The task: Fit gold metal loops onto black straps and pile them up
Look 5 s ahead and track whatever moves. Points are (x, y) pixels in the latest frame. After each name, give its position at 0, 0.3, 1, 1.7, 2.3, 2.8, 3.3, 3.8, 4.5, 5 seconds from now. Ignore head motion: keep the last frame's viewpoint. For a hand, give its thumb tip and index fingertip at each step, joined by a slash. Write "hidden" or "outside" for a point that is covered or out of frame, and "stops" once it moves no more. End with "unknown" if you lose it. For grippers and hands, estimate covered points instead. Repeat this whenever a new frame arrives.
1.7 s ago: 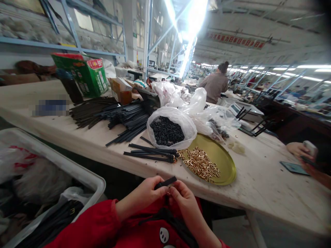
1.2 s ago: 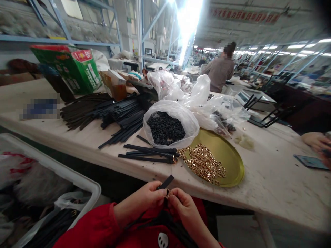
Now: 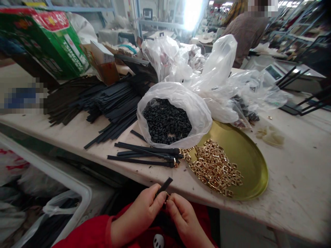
black strap: (164, 187) (165, 188) (168, 192) (163, 189) (164, 195) (163, 195) (166, 200) (167, 203) (164, 203) (163, 202)
gold metal loop: (167, 198) (168, 198) (170, 197) (168, 199) (167, 204) (168, 205) (169, 212) (169, 215) (166, 214) (166, 214)
left hand: (168, 193)/(164, 202) (169, 194)/(166, 204) (167, 197)/(164, 206) (167, 195)/(168, 205) (167, 201)/(167, 212) (167, 202)/(169, 212) (172, 208)/(170, 221) (172, 212)/(166, 222) (169, 211)/(162, 222) (168, 211)/(162, 220)
right hand: (167, 202)/(168, 215) (169, 201)/(170, 215) (169, 202)/(172, 216) (171, 200)/(169, 214) (169, 205)/(169, 218) (171, 204)/(169, 216) (172, 211)/(169, 226) (171, 216)/(169, 226) (165, 219)/(163, 212) (166, 218)/(164, 222)

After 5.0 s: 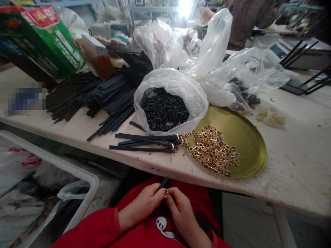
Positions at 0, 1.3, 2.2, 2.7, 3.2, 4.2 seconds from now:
black strap: (163, 183) (166, 183) (166, 180) (169, 172) (168, 174) (157, 152)
gold metal loop: (166, 194) (168, 191) (172, 177) (167, 172) (163, 176) hidden
left hand: (167, 190)/(163, 198) (167, 189)/(167, 194) (163, 182)/(160, 191) (167, 178)/(165, 184) (166, 178)/(163, 184) (151, 156)/(156, 159)
right hand: (166, 196)/(165, 200) (169, 194)/(170, 183) (176, 178)/(176, 173) (169, 173)/(170, 171) (169, 173)/(168, 177) (171, 122)/(168, 123)

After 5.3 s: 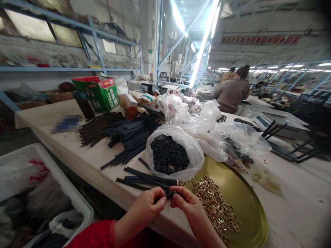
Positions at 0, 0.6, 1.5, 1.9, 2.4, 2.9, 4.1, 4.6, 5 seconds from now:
black strap: (168, 196) outside (147, 206) (148, 210) (148, 223) (153, 209) (145, 178) hidden hidden
gold metal loop: hidden outside (161, 200) (158, 209) (160, 219) (160, 210) hidden hidden hidden
small black keeper ring: (172, 194) outside (152, 206) (149, 210) (150, 224) (155, 208) hidden hidden hidden
black strap: hidden hidden hidden hidden hidden hidden hidden (147, 190) (151, 171)
left hand: (166, 199)/(165, 205) outside/(163, 247) (148, 211)/(155, 206) (148, 215)/(154, 211) (146, 226)/(151, 227) (152, 209)/(150, 215) (133, 152)/(133, 153) (133, 197)/(137, 200) (152, 174)/(155, 176)
right hand: (173, 194)/(170, 190) outside (156, 200)/(160, 200) (151, 206)/(152, 212) (154, 217)/(150, 225) (157, 206)/(154, 202) (164, 192)/(162, 186) (166, 171)/(165, 173) (167, 158)/(166, 157)

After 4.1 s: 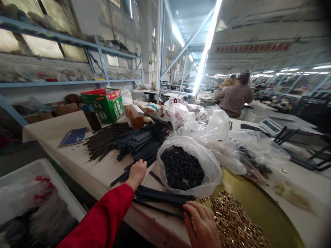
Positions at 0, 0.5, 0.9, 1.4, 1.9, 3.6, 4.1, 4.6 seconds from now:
black strap: hidden (169, 213) (169, 188) (168, 189) (169, 194) (165, 233) (187, 217) (191, 219)
small black keeper ring: hidden hidden hidden (182, 169) (184, 172) (198, 212) hidden hidden
left hand: (145, 165)/(145, 166) (155, 222)/(159, 225) (170, 192)/(173, 194) (168, 194)/(171, 195) (170, 200)/(173, 200) outside (186, 222)/(184, 232) (189, 222)/(187, 235)
right hand: (186, 214)/(184, 206) (187, 190)/(184, 191) (182, 171)/(180, 170) (184, 172)/(181, 171) (183, 175)/(182, 173) (196, 212)/(197, 212) (199, 215)/(193, 222) (219, 206)/(217, 204)

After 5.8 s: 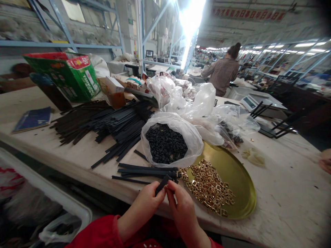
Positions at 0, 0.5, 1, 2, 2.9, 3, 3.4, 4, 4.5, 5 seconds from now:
black strap: (161, 185) (159, 186) (160, 200) (159, 199) (149, 177) (146, 178) (157, 177) (157, 187) (159, 191) (159, 199)
gold metal loop: (167, 187) (166, 185) (167, 194) (156, 197) hidden hidden hidden hidden (158, 192) (158, 198)
small black keeper ring: hidden hidden hidden hidden (168, 152) (167, 150) (164, 174) (163, 183) (164, 187) (163, 199)
left hand: (167, 187)/(167, 193) (159, 191)/(158, 201) (158, 206)/(160, 214) (158, 201)/(153, 206) (152, 177)/(152, 180) (152, 174)/(151, 178) (156, 179)/(156, 185) (158, 190)/(157, 197) (159, 197)/(165, 192) (157, 198)/(154, 202)
right hand: (168, 191)/(164, 184) (168, 189)/(164, 185) (169, 195)/(165, 188) (162, 201)/(162, 204) (170, 154)/(166, 152) (168, 154)/(165, 150) (164, 176)/(166, 173) (164, 184)/(166, 183) (164, 187)/(165, 189) (173, 193)/(164, 198)

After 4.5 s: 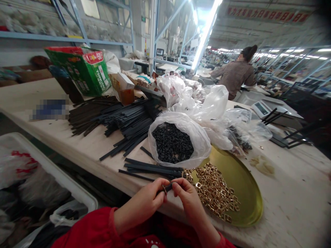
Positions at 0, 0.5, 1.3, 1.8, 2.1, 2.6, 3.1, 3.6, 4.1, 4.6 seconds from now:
black strap: (165, 189) (166, 196) (161, 200) (161, 212) (163, 215) (162, 217) (146, 181) stops
gold metal loop: (164, 189) (164, 195) (175, 193) (173, 206) (175, 211) (173, 214) hidden hidden hidden hidden
small black keeper ring: (171, 185) (170, 197) (167, 199) (163, 212) (164, 215) (163, 216) hidden hidden hidden hidden
black strap: hidden hidden hidden hidden hidden hidden hidden (117, 148) (112, 152) (160, 169)
left hand: (166, 194)/(172, 190) (164, 195)/(160, 199) (162, 205)/(169, 197) (163, 217)/(171, 202) (165, 215)/(164, 222) (166, 223)/(162, 233) (159, 179)/(156, 182) (138, 143)/(137, 143) (131, 143)/(131, 144) (164, 212)/(159, 212)
right hand: (171, 185)/(171, 187) (181, 191)/(171, 196) (170, 193)/(175, 194) (167, 207)/(167, 210) (169, 210)/(168, 215) (168, 214)/(165, 216) (176, 181)/(173, 183) (171, 169)/(172, 165) (171, 177)/(168, 172) (156, 187)/(157, 194)

